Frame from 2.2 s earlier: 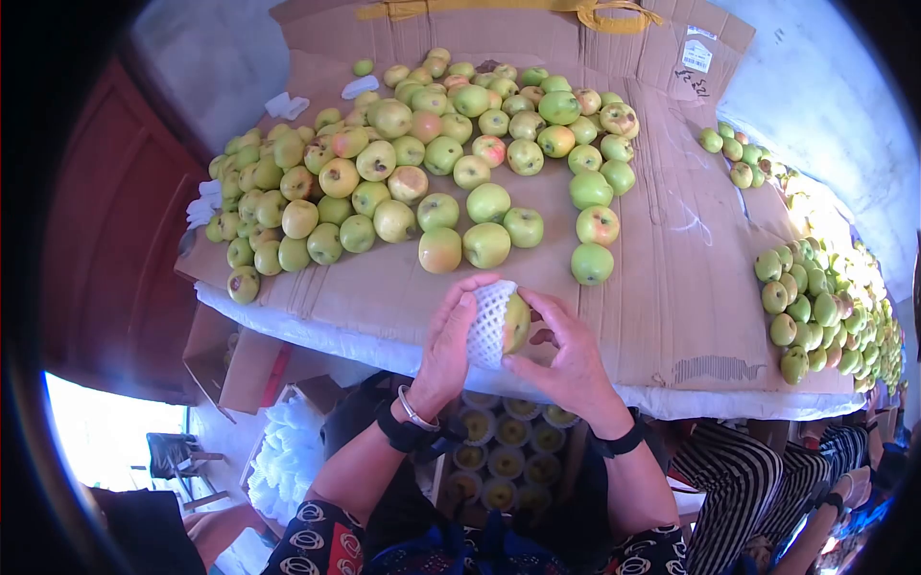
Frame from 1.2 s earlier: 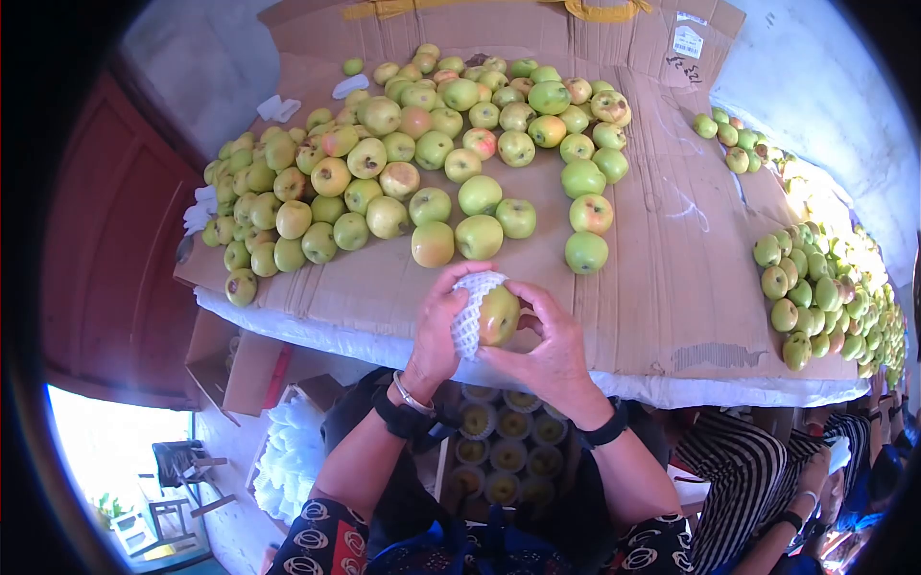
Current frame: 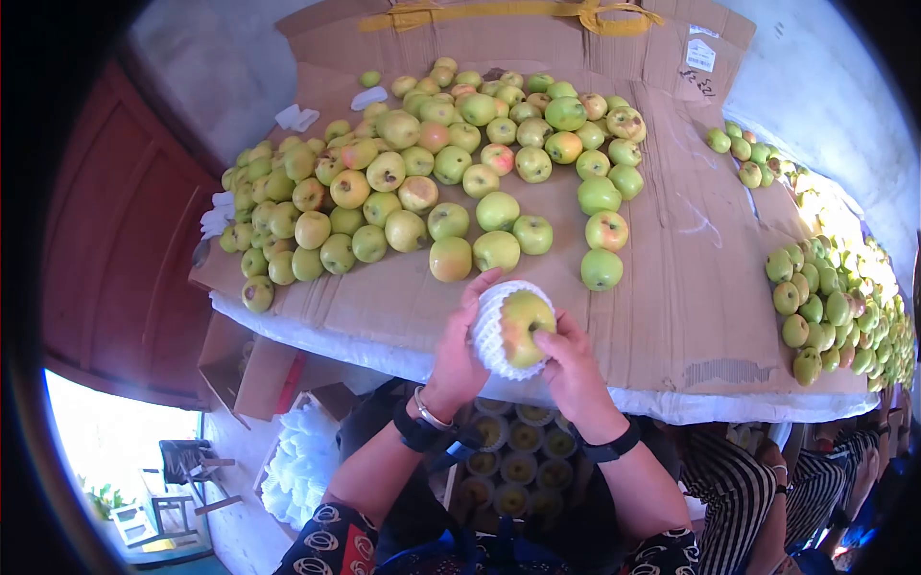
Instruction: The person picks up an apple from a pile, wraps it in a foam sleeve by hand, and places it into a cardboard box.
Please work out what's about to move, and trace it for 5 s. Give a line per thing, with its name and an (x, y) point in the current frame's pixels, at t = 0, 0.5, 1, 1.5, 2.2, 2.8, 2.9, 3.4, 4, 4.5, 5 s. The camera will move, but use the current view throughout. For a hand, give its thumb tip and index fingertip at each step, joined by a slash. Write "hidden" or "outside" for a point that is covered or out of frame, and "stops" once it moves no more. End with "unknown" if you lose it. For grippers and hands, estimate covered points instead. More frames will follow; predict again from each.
yellow-green apple with a brownish blush: (524, 328) (509, 324) (506, 327) (507, 327) (502, 355) (496, 381) (496, 380) (523, 395) (478, 476) (484, 469) (478, 467)
white foam net sleeve: (492, 331) (510, 292) (511, 292) (505, 298) (493, 394) (481, 421) (479, 421) (479, 415) (458, 482) (464, 475) (459, 473)
left hand: (469, 298)/(502, 272) (470, 295)/(494, 281) (463, 293)/(500, 289) (494, 308)/(505, 292) (497, 329)/(517, 322) (486, 349)/(514, 349) (484, 347)/(511, 346) (417, 310)/(445, 301) (407, 304)/(427, 298) (426, 304)/(441, 302) (435, 305)/(448, 302)
right hand: (537, 333)/(534, 313) (511, 340)/(531, 305) (511, 343)/(530, 306) (520, 328)/(546, 286) (530, 348)/(527, 323) (512, 379)/(513, 343) (513, 376)/(511, 342) (538, 398)/(521, 366) (479, 477)/(486, 469) (485, 471)/(491, 460) (480, 471)/(484, 454)

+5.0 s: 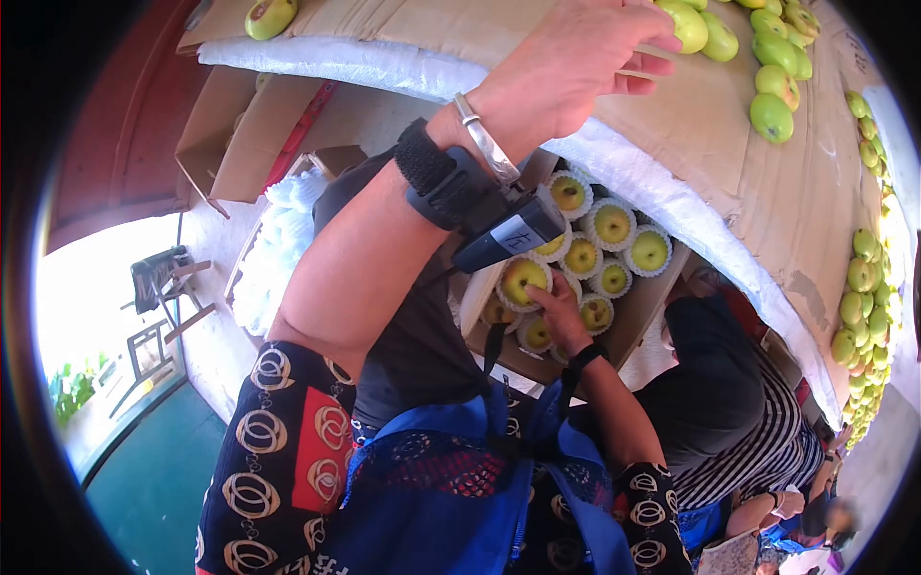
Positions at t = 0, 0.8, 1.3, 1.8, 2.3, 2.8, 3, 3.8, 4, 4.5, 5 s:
left hand: (669, 20)/(669, 31) (679, 31)/(678, 41) (670, 24)/(673, 32) (676, 13)/(681, 18) (690, 15)/(693, 21) outside outside outside outside outside (710, 20)/(704, 24)
right hand: (529, 288)/(534, 267) (527, 288)/(536, 269) (568, 276)/(565, 275) (810, 488)/(827, 493) unknown

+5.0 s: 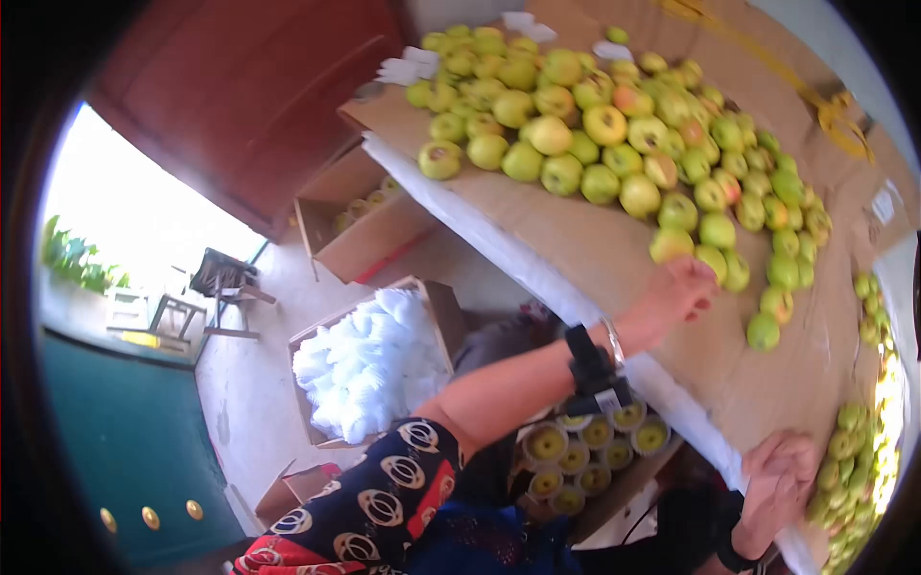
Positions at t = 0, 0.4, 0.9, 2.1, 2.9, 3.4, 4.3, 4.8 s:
white foam net sleeve: hidden hidden hidden hidden (344, 373) (558, 439) (727, 351) (729, 343)
left hand: (715, 281)/(713, 282) (703, 277)/(701, 276) (381, 286)/(381, 270) (398, 339)/(391, 322) (331, 360)/(342, 358) (563, 407)/(587, 382) (729, 315)/(739, 315) (743, 328)/(744, 309)
right hand: (790, 482)/(778, 451) (713, 484)/(700, 460) (597, 486)/(601, 454) (584, 476)/(579, 449) (611, 465)/(616, 451) (679, 446)/(670, 426) (743, 364)/(736, 360) (761, 344)/(752, 342)

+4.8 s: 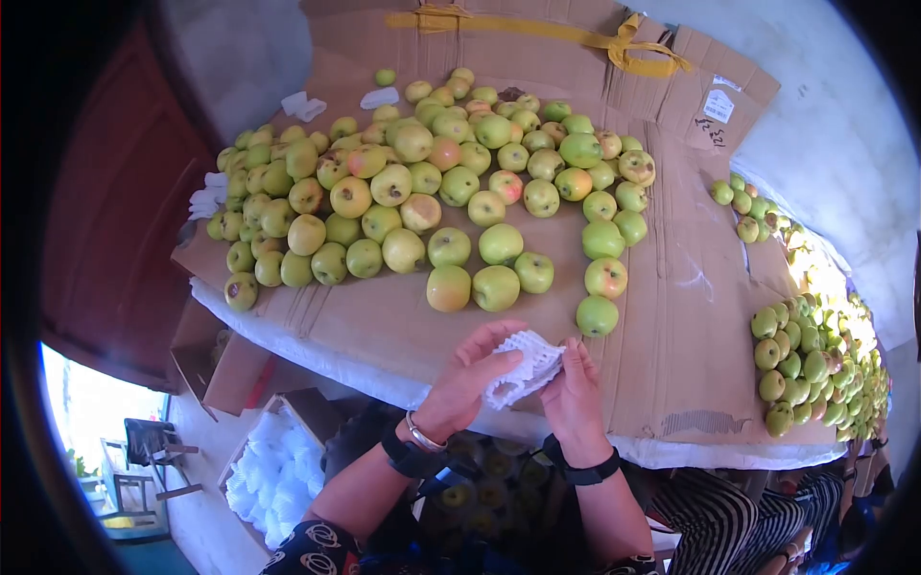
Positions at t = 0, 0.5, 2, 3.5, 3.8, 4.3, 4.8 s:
white foam net sleeve: (524, 367) (562, 397) (563, 377) (542, 431) (551, 409) (538, 389) (456, 321)
left hand: (518, 353)/(524, 326) (553, 377)/(568, 371) (520, 375)/(525, 341) (545, 462)/(560, 434) (554, 439)/(565, 416) (538, 419)/(548, 393) (454, 340)/(469, 332)
right hand: (574, 344)/(561, 348) (584, 374)/(581, 374) (586, 358)/(565, 343) (547, 393)/(564, 387) (576, 369)/(584, 361) (560, 336)/(571, 352) (599, 303)/(624, 286)

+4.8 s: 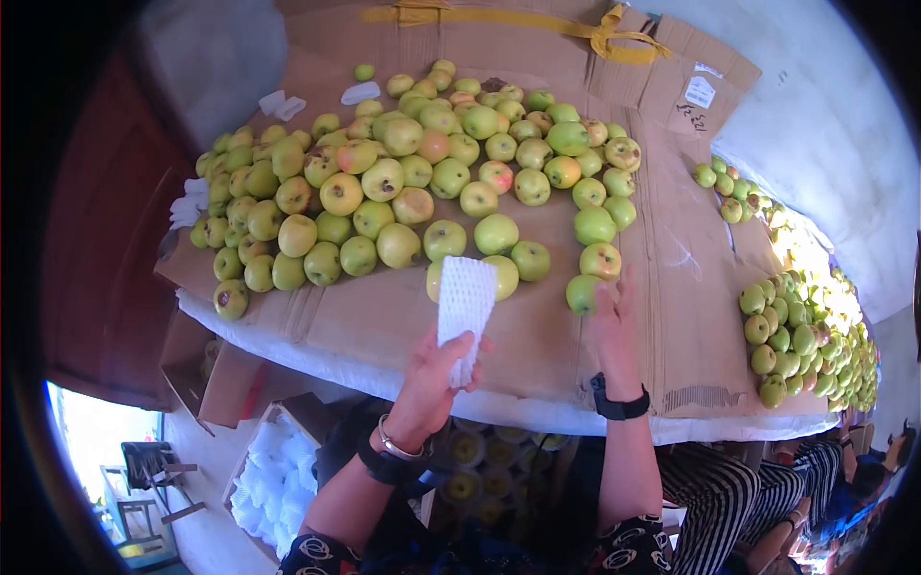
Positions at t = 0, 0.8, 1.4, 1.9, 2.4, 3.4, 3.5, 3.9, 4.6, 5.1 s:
white foam net sleeve: (465, 313) (491, 326) (544, 352) (546, 353) (543, 357) (535, 344) (532, 346) (520, 340) (553, 351) (543, 322)
yellow apple with a red patch: (600, 262) (612, 270) (641, 323) (641, 314) (634, 328) (584, 360) (585, 366) (605, 340) (579, 358) (560, 363)
left hand: (465, 333)/(477, 324) (482, 344)/(491, 327) (528, 355)/(533, 340) (526, 363)/(536, 336) (520, 365)/(533, 336) (530, 344)/(533, 337) (523, 345)/(526, 333) (514, 334)/(502, 327) (549, 341)/(550, 334) (557, 351)/(553, 342)
right hand: (599, 287)/(620, 270) (610, 287)/(634, 253) (674, 329)/(643, 311) (673, 325)/(647, 304) (669, 326)/(620, 310) (595, 371)/(576, 334) (595, 377)/(577, 339) (617, 355)/(599, 324) (578, 393)/(592, 328) (546, 397)/(591, 326)

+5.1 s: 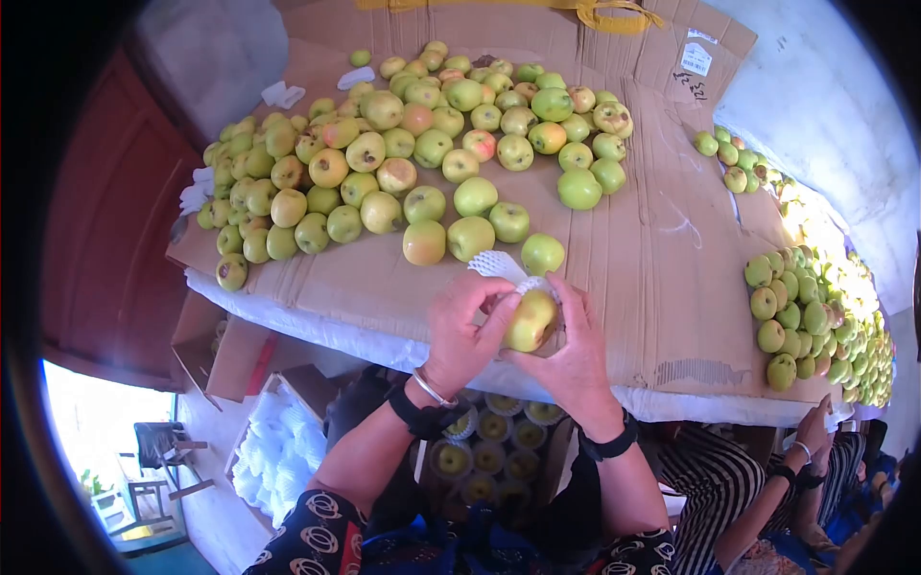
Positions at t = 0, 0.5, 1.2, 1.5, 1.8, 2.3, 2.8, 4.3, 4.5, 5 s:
white foam net sleeve: (502, 272) (528, 268) (516, 297) (513, 281) (543, 272) (518, 261) (528, 266) (532, 284) (540, 288) (505, 325)
yellow apple with a red patch: (528, 319) (547, 308) (515, 333) (539, 316) (555, 302) (520, 284) (520, 290) (534, 291) (540, 294) (505, 325)
left hand: (516, 301)/(511, 292) (518, 311)/(525, 289) (499, 278)/(497, 284) (527, 309)/(519, 305) (528, 322)/(509, 277) (515, 302)/(505, 262) (519, 301)/(501, 261) (529, 343)/(531, 329) (539, 355)/(538, 340) (423, 257)/(466, 236)
right hand: (510, 353)/(555, 278) (522, 333)/(581, 254) (514, 361)/(545, 262) (519, 343)/(575, 255) (526, 323)/(577, 275) (525, 319)/(556, 273) (555, 304)/(562, 292) (517, 322)/(556, 272) (526, 318)/(560, 271) (505, 345)/(520, 290)

